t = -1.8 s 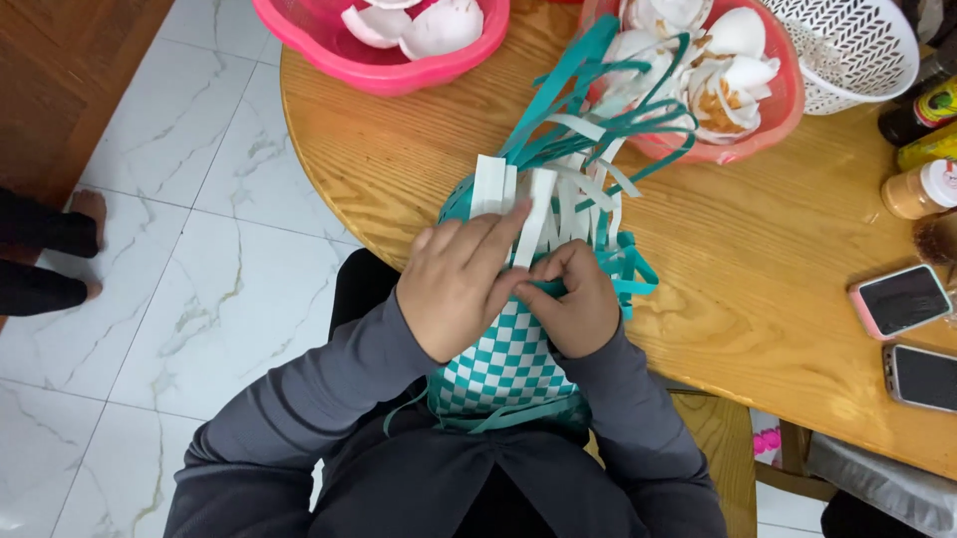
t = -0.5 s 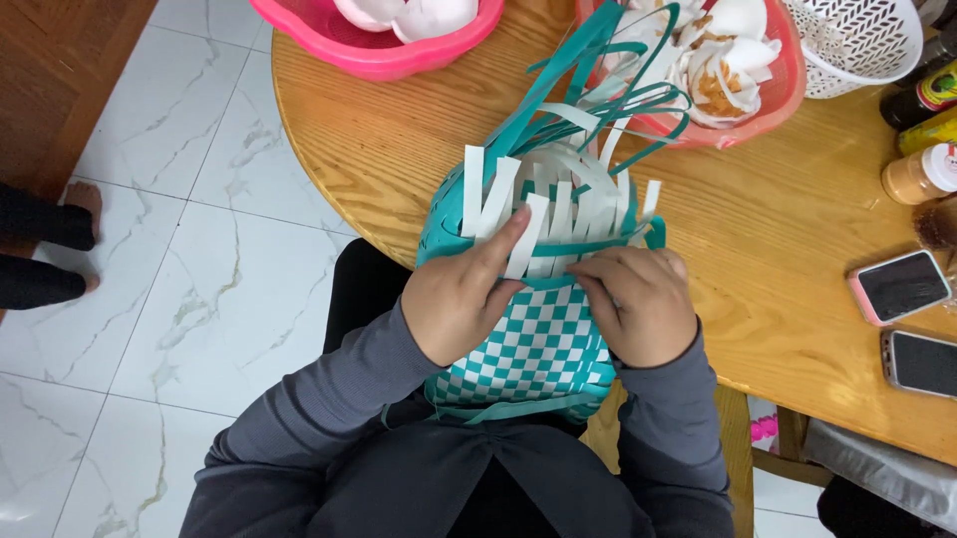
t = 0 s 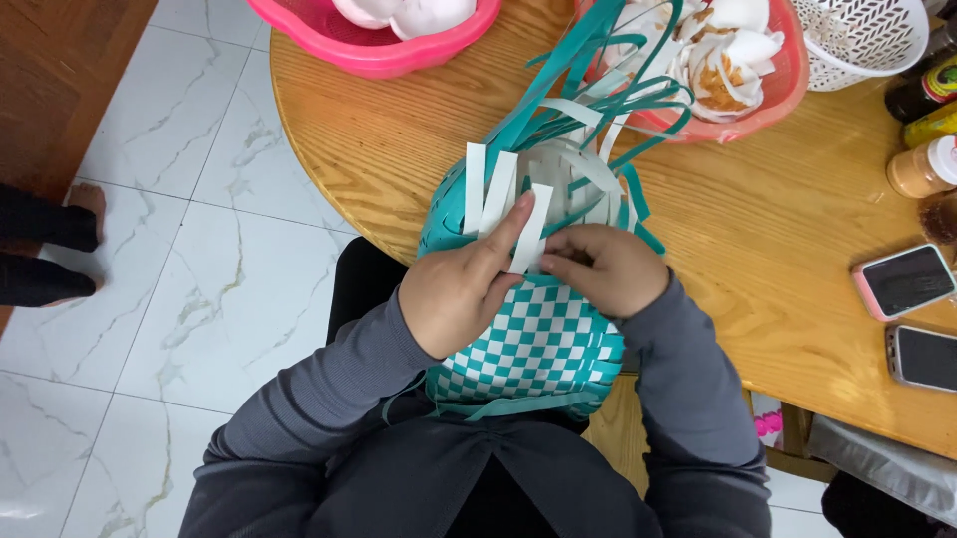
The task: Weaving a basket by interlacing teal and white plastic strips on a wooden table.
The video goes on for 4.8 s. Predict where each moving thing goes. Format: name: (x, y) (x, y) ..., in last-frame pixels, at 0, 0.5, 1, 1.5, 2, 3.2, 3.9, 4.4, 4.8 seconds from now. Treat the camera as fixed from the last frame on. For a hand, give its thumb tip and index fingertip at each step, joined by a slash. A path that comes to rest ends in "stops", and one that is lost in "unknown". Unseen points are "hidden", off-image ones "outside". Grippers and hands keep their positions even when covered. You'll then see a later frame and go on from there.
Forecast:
teal and white woven basket: (526, 306) (523, 305) (523, 306) (525, 298) (521, 297) (515, 294) (503, 289) (503, 292) (502, 298)
left hand: (515, 273)/(526, 201) (512, 272)/(517, 185) (512, 276)/(519, 182) (534, 334)/(495, 250) (514, 305)/(457, 224) (508, 266)/(504, 249) (471, 252)/(414, 176) (465, 265)/(457, 247) (475, 279)/(458, 258)
right hand: (545, 259)/(539, 248) (541, 249)/(538, 250) (529, 278)/(539, 267) (536, 261)/(544, 250) (535, 251)/(540, 243) (510, 230)/(519, 230) (525, 249)/(529, 247) (540, 257)/(543, 252) (535, 262)/(538, 259)

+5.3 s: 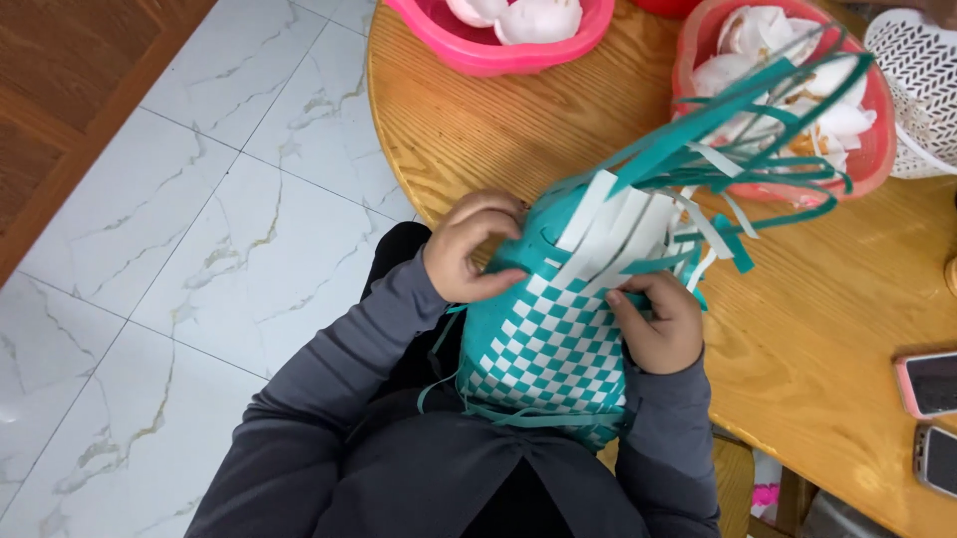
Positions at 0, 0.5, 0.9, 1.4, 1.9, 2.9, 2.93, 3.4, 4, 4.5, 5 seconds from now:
teal and white woven basket: (556, 311) (558, 321) (558, 320) (562, 314) (571, 308) (572, 311) (572, 311) (571, 312) (577, 314) (580, 313) (586, 313)
left hand: (531, 276)/(523, 236) (543, 288)/(532, 257) (528, 229)/(542, 228) (527, 221)/(527, 231) (557, 293)/(554, 271) (585, 264)/(583, 259) (584, 265)/(582, 261) (589, 258)/(586, 248) (581, 285)/(558, 254) (590, 292)/(583, 279) (599, 284)/(588, 277)

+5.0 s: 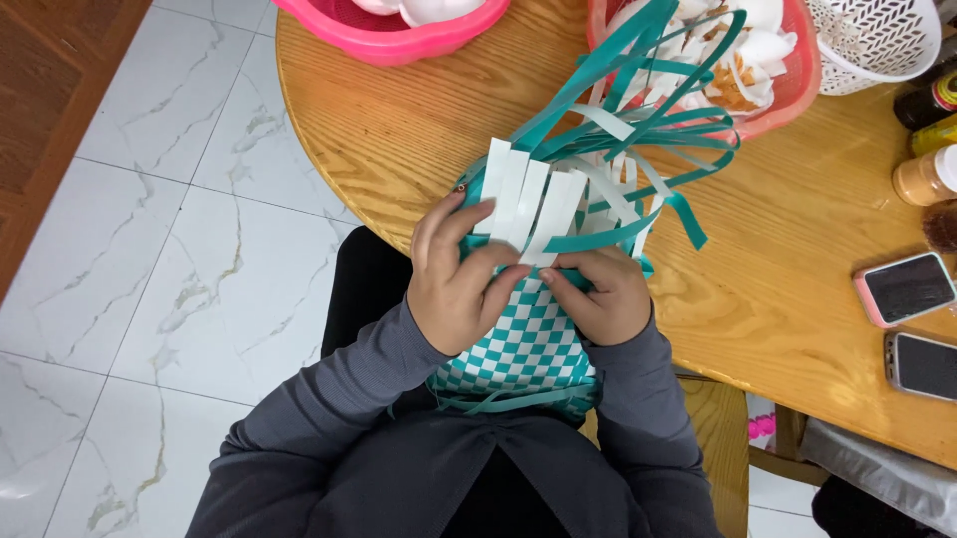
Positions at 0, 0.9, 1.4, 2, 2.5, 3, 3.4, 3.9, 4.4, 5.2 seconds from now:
left hand: (525, 261)/(512, 256) (537, 261)/(545, 252) (540, 264)/(544, 255) (546, 260)/(529, 256) (545, 268)/(524, 271) (547, 273)/(527, 274) (539, 266)/(516, 274) (545, 255)/(527, 259) (544, 261)/(536, 262) (547, 262)/(527, 264)
right hand: (546, 266)/(550, 264) (548, 264)/(552, 261) (548, 265)/(553, 259) (629, 264)/(650, 234) (571, 245)/(570, 216) (543, 232)/(545, 230) (562, 271)/(568, 268) (574, 302)/(563, 274) (551, 308)/(572, 269) (571, 255)/(558, 252)

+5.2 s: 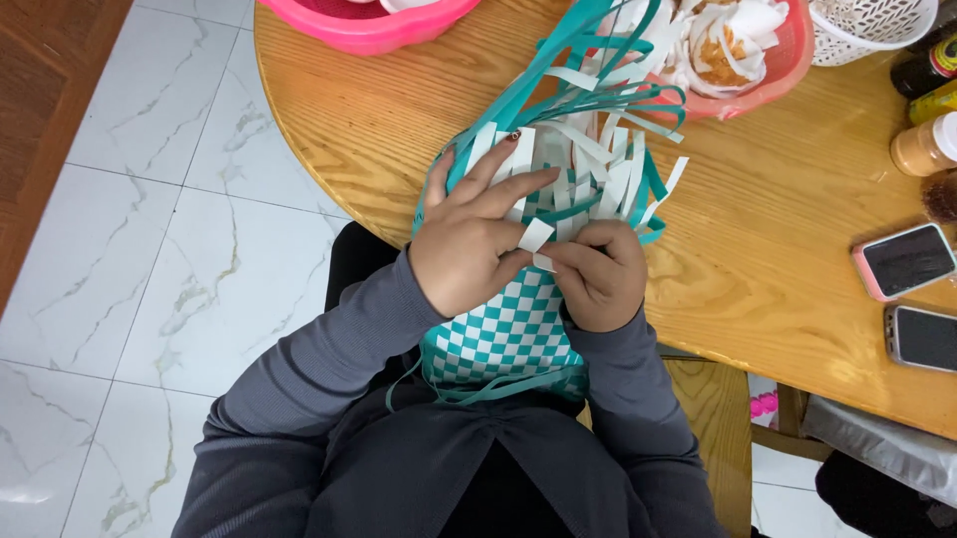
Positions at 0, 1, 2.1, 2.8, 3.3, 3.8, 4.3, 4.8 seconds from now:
left hand: (535, 253)/(515, 256) (534, 256)/(526, 255) (541, 264)/(538, 258) (527, 243)/(513, 247) (535, 257)/(530, 246) (533, 255)/(527, 242) (529, 240)/(513, 252) (543, 258)/(515, 255)
right hand: (560, 245)/(546, 243) (563, 273)/(576, 257) (566, 261)/(569, 244) (560, 283)/(555, 290) (570, 262)/(568, 257) (540, 278)/(556, 252) (565, 255)/(561, 244) (566, 250)/(562, 238)

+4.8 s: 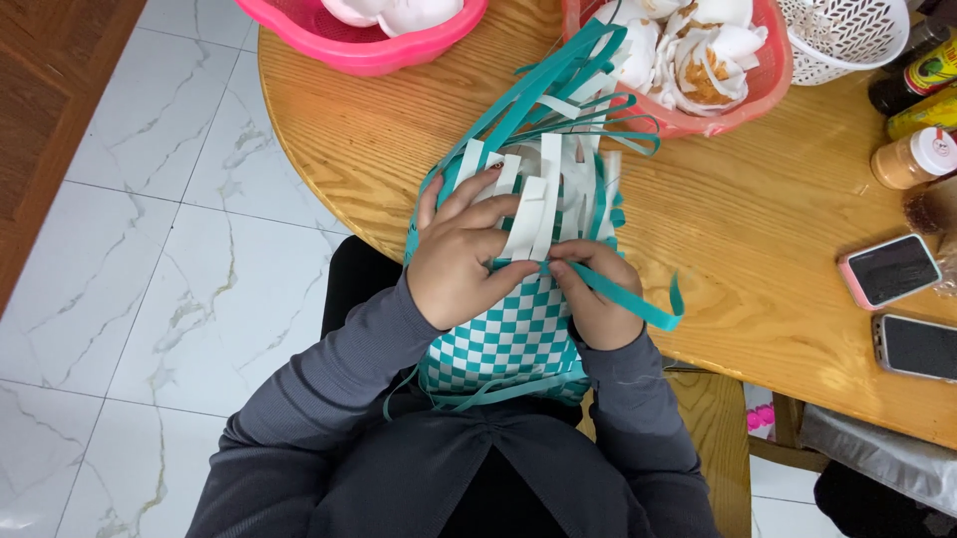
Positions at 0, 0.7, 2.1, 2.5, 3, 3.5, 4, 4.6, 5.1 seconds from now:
teal and white woven basket: (507, 287) (507, 288) (497, 289) (499, 288) (490, 289) (484, 292) (493, 289) (509, 289) (518, 290)
left hand: (538, 265)/(511, 262) (517, 243)/(500, 244) (477, 263)/(482, 248) (457, 263)/(465, 249) (417, 241)/(427, 220) (426, 233)/(426, 237) (422, 241)/(415, 245) (548, 273)/(536, 225) (552, 273)/(543, 245)
right hand: (560, 258)/(556, 246) (549, 264)/(552, 258) (555, 258)/(552, 258) (557, 257)/(556, 257) (569, 260)/(567, 264) (563, 265)/(563, 271) (550, 266)/(551, 269) (551, 258)/(550, 261) (558, 266)/(551, 269)

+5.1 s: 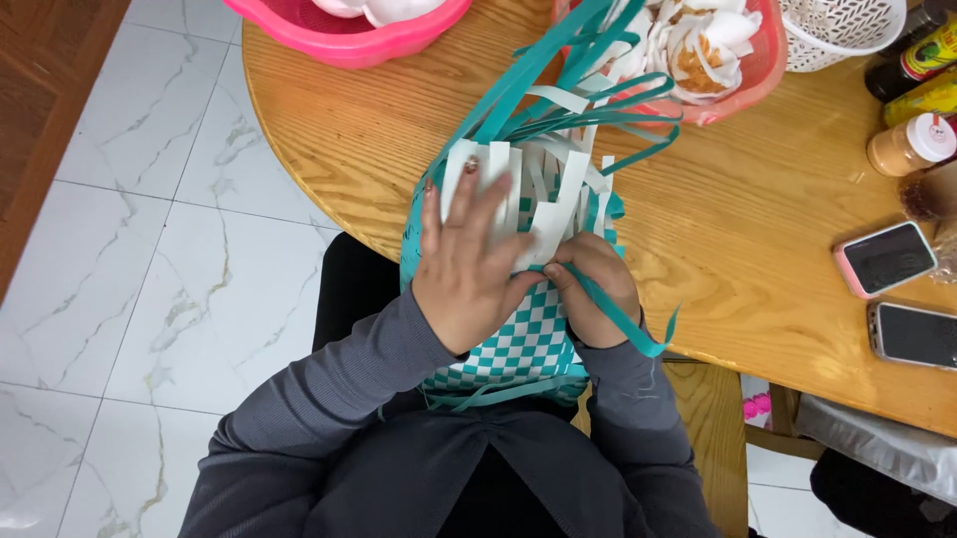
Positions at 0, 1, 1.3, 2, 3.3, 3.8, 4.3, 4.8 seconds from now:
left hand: (542, 270)/(532, 242) (535, 274)/(505, 291) (536, 276)/(507, 293) (530, 268)/(514, 277) (531, 281)/(520, 260) (525, 261)/(509, 261) (525, 259)/(505, 264) (528, 264)/(508, 273)
right hand: (549, 262)/(542, 266) (541, 244)/(545, 236) (541, 243)/(551, 257) (535, 279)/(561, 273) (542, 257)/(531, 256) (609, 298)/(655, 278) (564, 261)/(570, 250) (546, 255)/(548, 256)

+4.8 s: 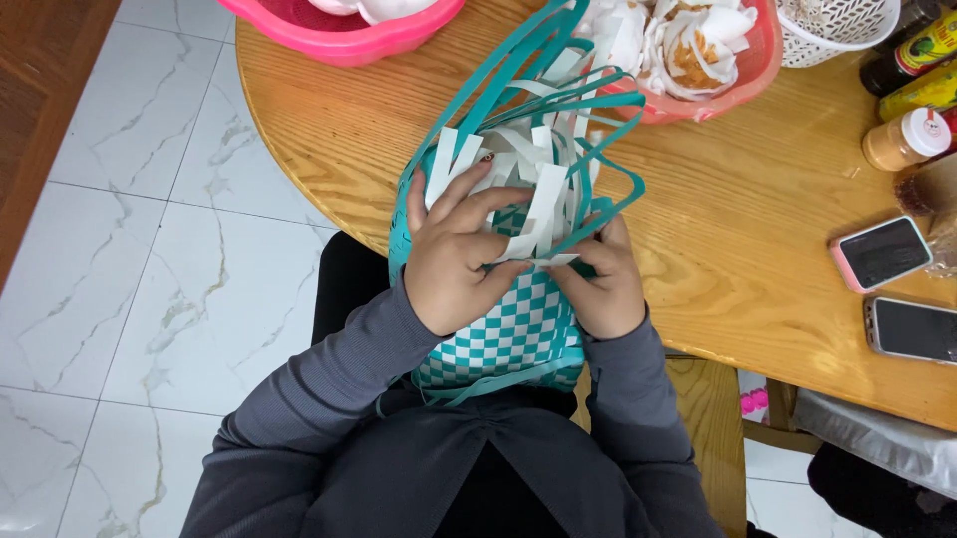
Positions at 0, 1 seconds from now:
left hand: (528, 260)/(507, 269) (527, 258)/(516, 244)
right hand: (546, 251)/(547, 251) (553, 284)/(554, 274)

